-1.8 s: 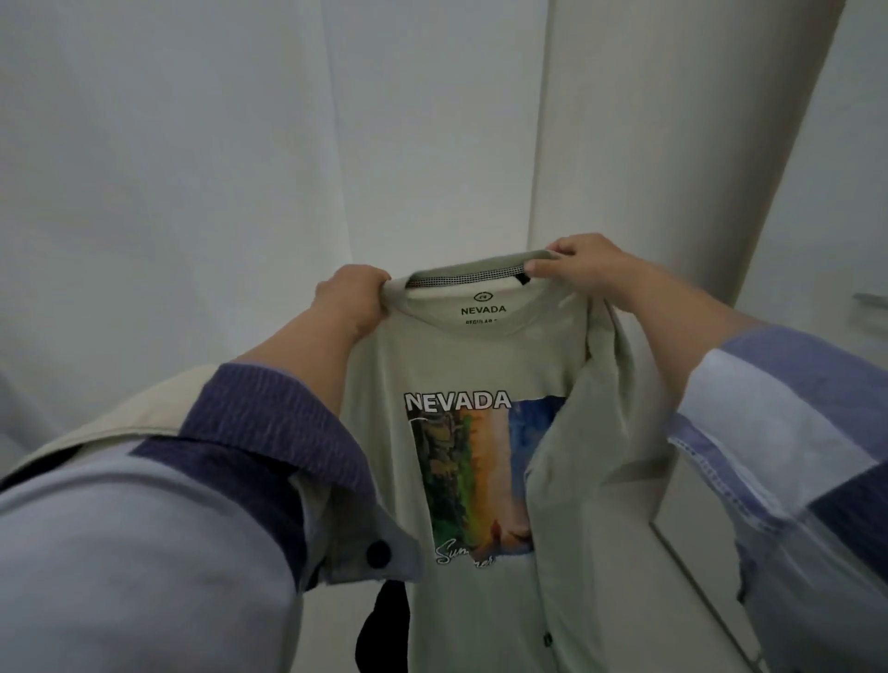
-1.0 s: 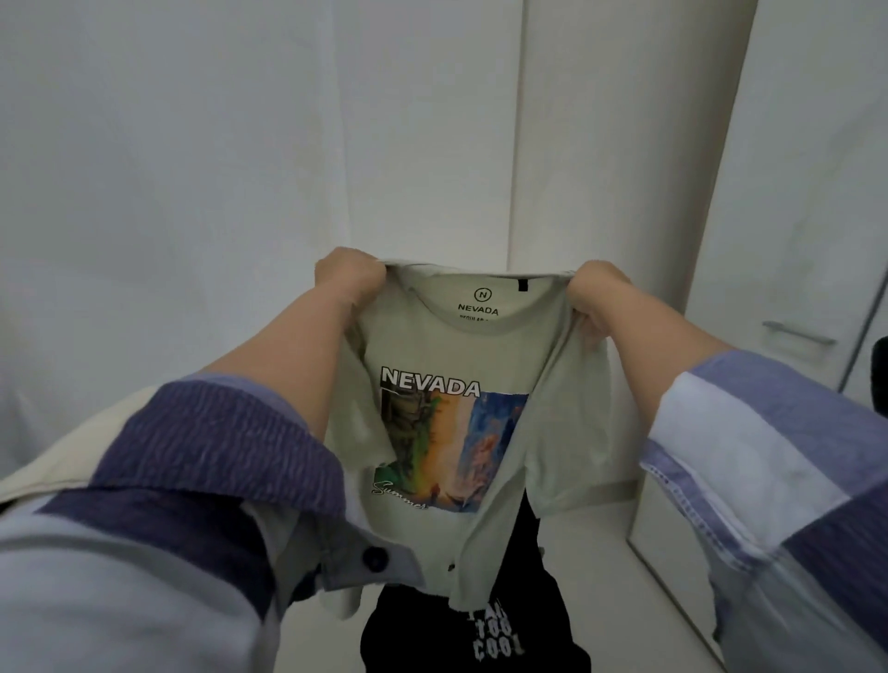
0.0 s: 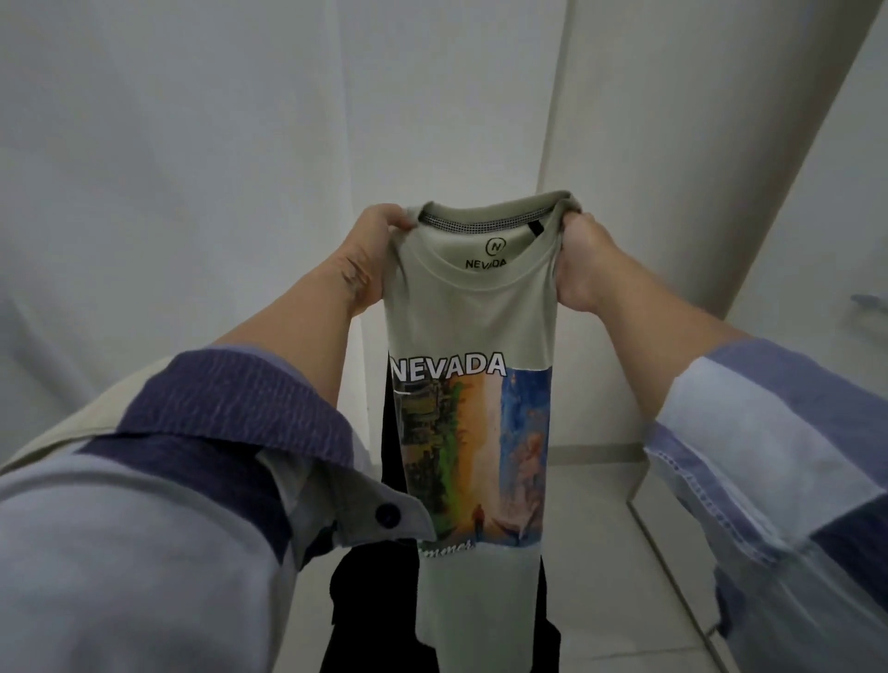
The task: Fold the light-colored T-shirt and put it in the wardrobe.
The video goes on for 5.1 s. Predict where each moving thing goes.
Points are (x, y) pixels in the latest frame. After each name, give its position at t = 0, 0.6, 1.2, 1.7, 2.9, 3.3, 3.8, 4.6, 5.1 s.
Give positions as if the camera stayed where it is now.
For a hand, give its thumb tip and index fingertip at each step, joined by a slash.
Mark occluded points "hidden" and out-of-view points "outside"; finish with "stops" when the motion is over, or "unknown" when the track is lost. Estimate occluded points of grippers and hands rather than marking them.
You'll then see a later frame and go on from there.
light green Nevada T-shirt: (472, 416) (438, 497) outside (422, 623) (430, 641) (432, 642) (434, 607) outside hidden
left hand: (412, 230)/(427, 234) (400, 420)/(414, 414) (379, 583)/(389, 585) (386, 542)/(382, 540) (411, 549)/(403, 549) (412, 549)/(405, 546) (431, 617)/(417, 606) (578, 417)/(570, 426) outside
right hand: (556, 216)/(537, 217) (533, 381)/(514, 375) (506, 579)/(499, 578) (490, 546)/(488, 547) (422, 582)/(439, 553) (416, 578)/(429, 575) (426, 535)/(428, 539) outside unknown

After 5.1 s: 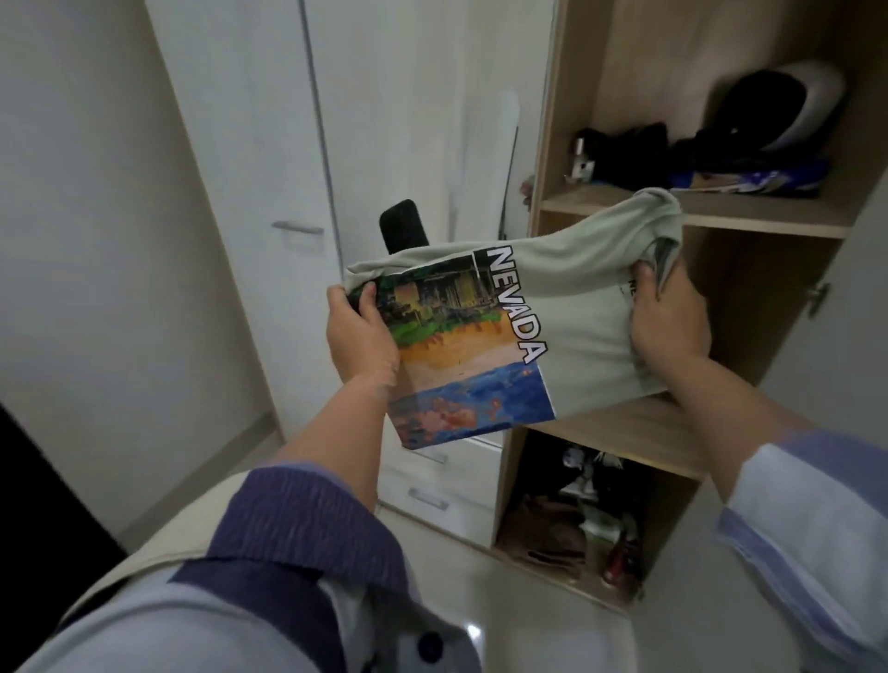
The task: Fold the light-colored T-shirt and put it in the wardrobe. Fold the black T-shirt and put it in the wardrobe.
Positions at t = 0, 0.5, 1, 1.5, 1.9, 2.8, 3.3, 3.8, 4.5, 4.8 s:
light green Nevada T-shirt: (520, 319) (616, 332) (619, 373) (615, 394) (616, 406) (616, 406) (616, 406) hidden hidden hidden
left hand: (360, 281)/(359, 299) (533, 303)/(526, 311) (562, 340)/(553, 341) (594, 383)/(588, 374) (590, 399)/(580, 386) (536, 377)/(512, 360) (281, 514)/(242, 501) outside outside outside
right hand: (645, 257)/(648, 259) (724, 325)/(740, 321) (693, 385)/(706, 385) (648, 396)/(662, 387) (627, 409)/(637, 399) (556, 386)/(564, 382) (345, 466)/(351, 448) outside/(7, 633) outside outside

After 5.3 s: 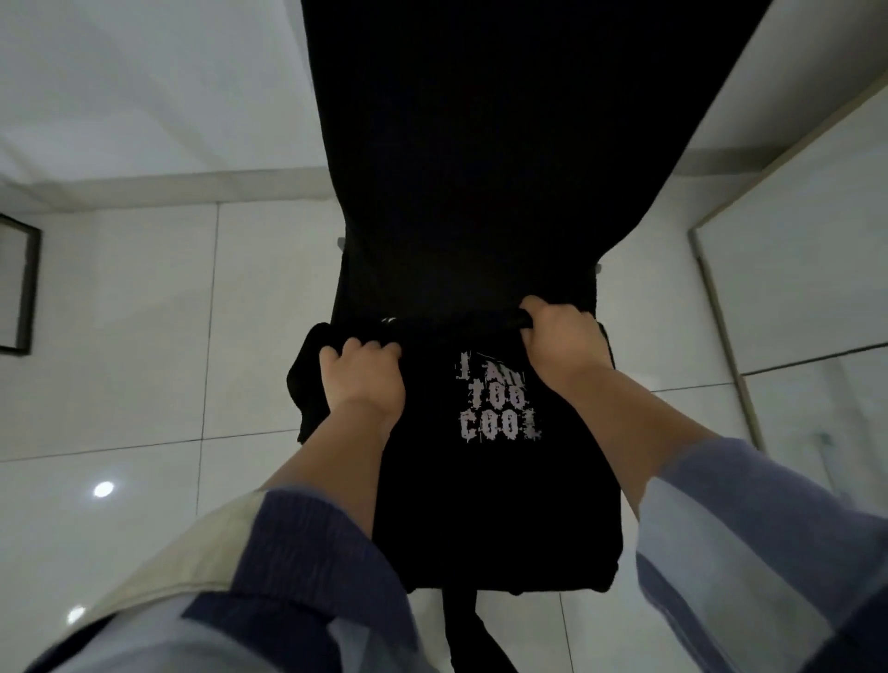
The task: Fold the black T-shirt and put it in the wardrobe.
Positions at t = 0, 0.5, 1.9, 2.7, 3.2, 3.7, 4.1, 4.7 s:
black printed T-shirt: (479, 451) outside hidden hidden hidden hidden hidden outside
left hand: (387, 362)/(396, 342) (201, 238)/(274, 216) unknown
right hand: (527, 318)/(527, 316) (663, 319)/(653, 307) unknown

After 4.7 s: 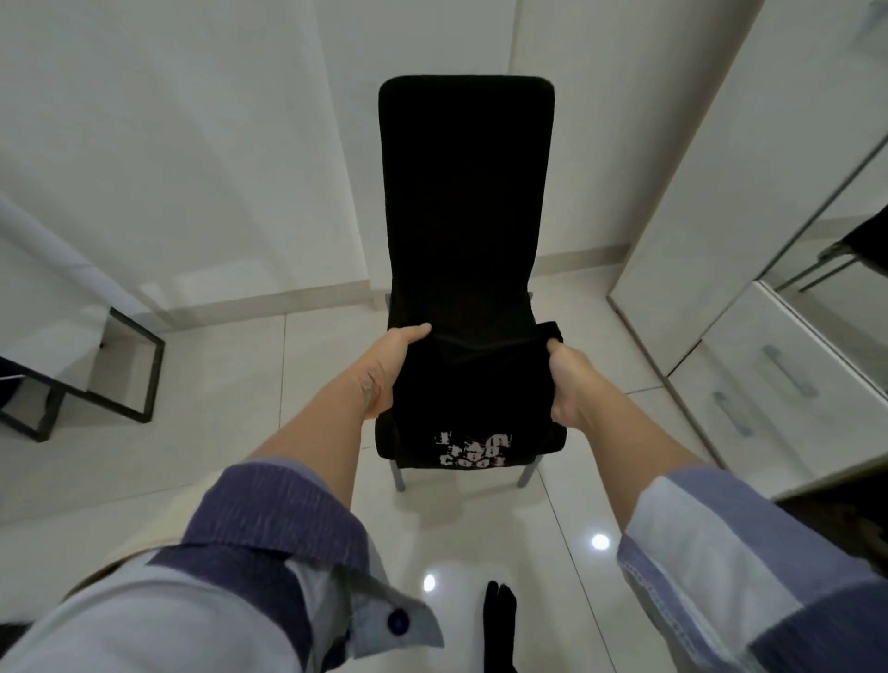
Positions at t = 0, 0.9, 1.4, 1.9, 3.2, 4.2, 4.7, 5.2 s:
black printed T-shirt: (475, 402) (462, 396) (459, 402) (462, 385) hidden outside outside outside
left hand: (432, 328)/(439, 346) (415, 354)/(416, 353) (428, 352)/(425, 351) (434, 327)/(435, 321) outside outside outside outside
right hand: (539, 337)/(520, 352) (509, 344)/(516, 344) (448, 355)/(452, 337) (449, 336)/(453, 354) unknown

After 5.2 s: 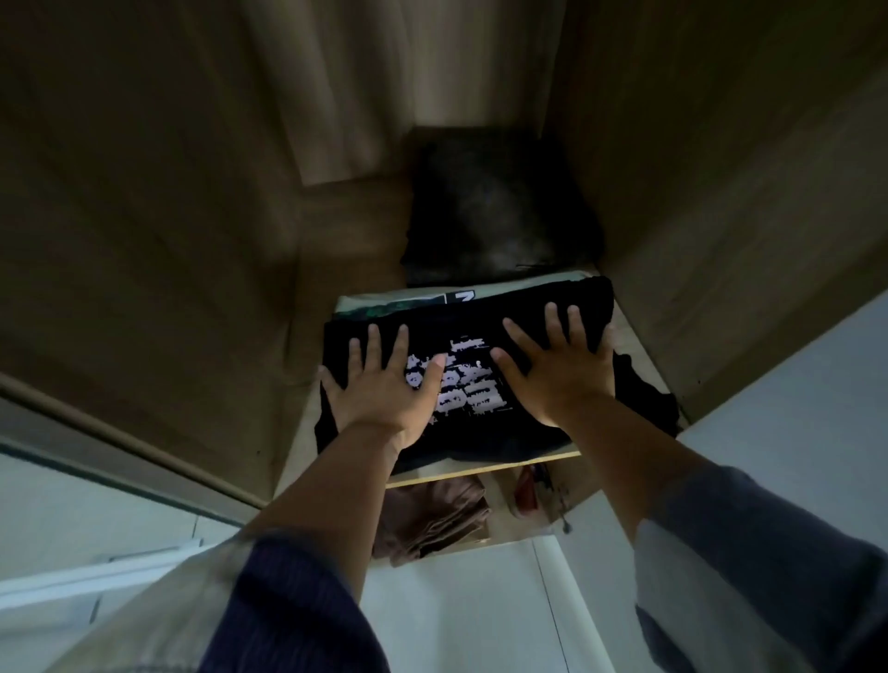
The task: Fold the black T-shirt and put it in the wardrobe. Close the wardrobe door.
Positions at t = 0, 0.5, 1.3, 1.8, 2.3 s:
left hand: (438, 357)/(403, 323) (514, 275)/(374, 91) unknown
right hand: (499, 350)/(510, 311) (823, 238)/(793, 100) unknown

